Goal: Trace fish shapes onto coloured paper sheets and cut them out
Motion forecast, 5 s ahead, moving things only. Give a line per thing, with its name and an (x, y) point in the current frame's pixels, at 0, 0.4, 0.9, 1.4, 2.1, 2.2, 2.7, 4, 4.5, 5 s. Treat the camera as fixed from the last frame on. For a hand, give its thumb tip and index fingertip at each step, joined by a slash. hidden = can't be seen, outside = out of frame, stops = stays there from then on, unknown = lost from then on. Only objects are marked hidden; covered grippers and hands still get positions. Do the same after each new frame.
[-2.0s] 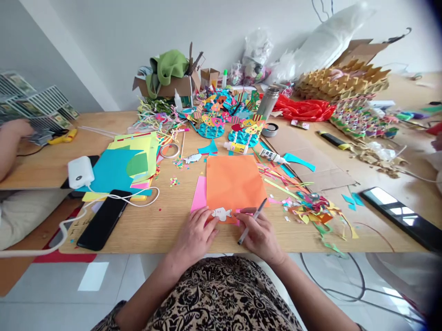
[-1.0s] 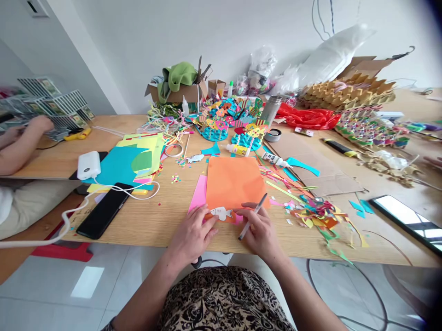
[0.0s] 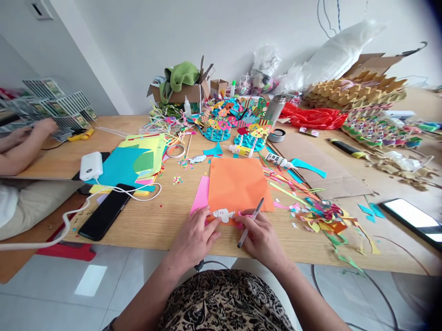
grey pen with black tip: (251, 222) (257, 222) (250, 224) (249, 224) (262, 221) (266, 221) (257, 224) (252, 222) stops
left hand: (217, 233)/(221, 219) (217, 232)/(221, 219) (217, 231)/(221, 219) (215, 229)/(220, 215) (229, 237)/(230, 223) (228, 237)/(229, 223) (229, 237)/(229, 222) (232, 238)/(231, 221) (228, 238)/(231, 224) (232, 235)/(233, 220)
right hand: (246, 229)/(234, 221) (249, 225)/(237, 217) (246, 230)/(232, 222) (245, 230)/(231, 221) (251, 224)/(241, 215) (255, 223)/(245, 215) (248, 227)/(238, 219) (247, 228)/(234, 217) stops

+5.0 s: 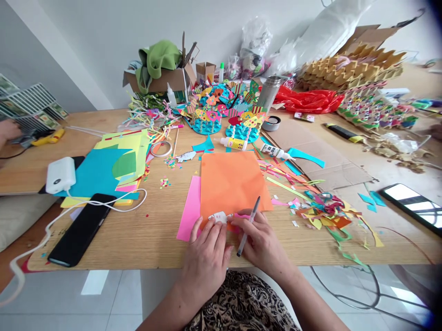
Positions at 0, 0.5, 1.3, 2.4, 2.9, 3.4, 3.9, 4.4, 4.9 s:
grey pen with black tip: (249, 226) (274, 227) (220, 195) (220, 195) (225, 191) (230, 197) (235, 194) (239, 196) (239, 196)
right hand: (243, 233)/(228, 223) (261, 223)/(256, 204) (209, 194)/(215, 206) (210, 195)/(218, 206) (215, 192)/(224, 203) (220, 202)/(221, 207) (225, 199)/(227, 204) (227, 200)/(228, 205) (229, 202)/(231, 206)

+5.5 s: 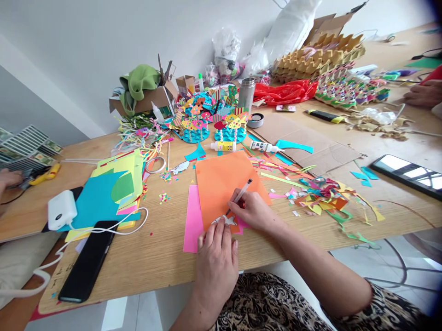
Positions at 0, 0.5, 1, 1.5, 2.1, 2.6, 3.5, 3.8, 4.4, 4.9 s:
grey pen with black tip: (239, 197) (239, 198) (240, 199) (241, 198) (247, 202) (250, 201) (252, 202) (252, 202) (260, 220) (260, 221)
right hand: (230, 204)/(234, 209) (232, 207)/(235, 210) (232, 209)/(235, 212) (234, 206)/(237, 209) (238, 210)/(238, 212) (239, 208)/(242, 210) (241, 208)/(243, 211) (241, 208)/(243, 211) (242, 216)/(245, 223) (241, 217)/(243, 224)

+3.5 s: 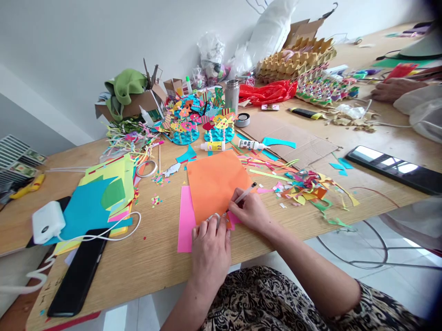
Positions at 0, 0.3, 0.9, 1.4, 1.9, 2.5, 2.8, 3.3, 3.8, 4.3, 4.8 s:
grey pen with black tip: (241, 198) (241, 198) (249, 214) (249, 215) (248, 212) (249, 213) (251, 221) (242, 221) (239, 211) (205, 198) (205, 199)
left hand: (226, 231)/(224, 218) (226, 231)/(224, 218) (222, 233)/(225, 218) (222, 232)/(225, 218) (222, 231)/(224, 218) (223, 231)/(225, 216) (224, 231)/(225, 218) (225, 232)/(225, 218) (231, 239)/(222, 224) stops
right hand: (232, 205)/(234, 207) (232, 205)/(234, 208) (233, 212)/(235, 218) (232, 213)/(234, 220) (232, 213)/(236, 220) (235, 214)/(239, 221) (233, 212)/(225, 208) (231, 213)/(224, 210) (223, 206)/(214, 199) (192, 202)/(204, 210) (196, 204)/(206, 211)

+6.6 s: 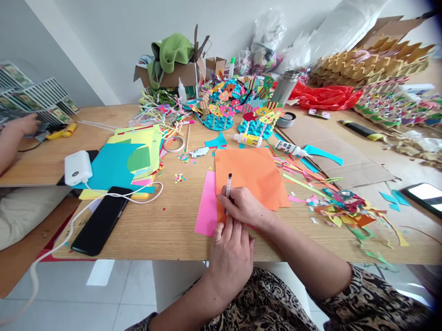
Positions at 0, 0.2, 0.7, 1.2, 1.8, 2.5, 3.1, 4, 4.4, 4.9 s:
grey pen with black tip: (228, 193) (227, 195) (228, 195) (230, 194) (296, 213) (256, 225) (255, 225) (267, 226) (273, 226) (271, 217)
white paper fish template: hidden hidden hidden hidden (242, 217) (236, 211) (235, 211) (241, 215) stops
left hand: (250, 237)/(245, 224) (250, 237)/(246, 227) (249, 237)/(246, 226) (251, 237)/(245, 222) (227, 222)/(241, 212) (221, 211)/(238, 201) (222, 212)/(237, 203) (227, 225)/(241, 217) (231, 226)/(242, 226) (233, 227)/(243, 223)
right hand: (219, 197)/(230, 206) (220, 199)/(229, 207) (221, 198)/(231, 206) (220, 196)/(230, 206) (279, 209)/(281, 215) (243, 223)/(237, 223) (241, 224)/(238, 225) (253, 226)/(249, 227) (258, 226)/(257, 230) (259, 219)/(257, 223)

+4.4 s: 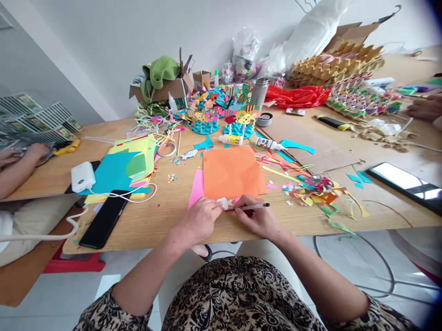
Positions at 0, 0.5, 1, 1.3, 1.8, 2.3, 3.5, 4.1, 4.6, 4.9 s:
grey pen with black tip: (249, 208) (249, 201) (250, 199) (251, 198) (251, 198) (251, 202) (255, 202) stops
left hand: (216, 213)/(226, 213) (218, 214)/(227, 211) (219, 212)/(227, 210) (219, 212)/(228, 210) (219, 212)/(228, 211) (217, 212)/(228, 211) (225, 210)/(230, 206) (223, 212)/(233, 204) stops
right hand: (237, 209)/(236, 213) (239, 204)/(238, 208) (241, 202)/(239, 207) (242, 201)/(239, 205) (240, 200)/(238, 205) (240, 202)/(239, 207) (245, 202)/(245, 207) stops

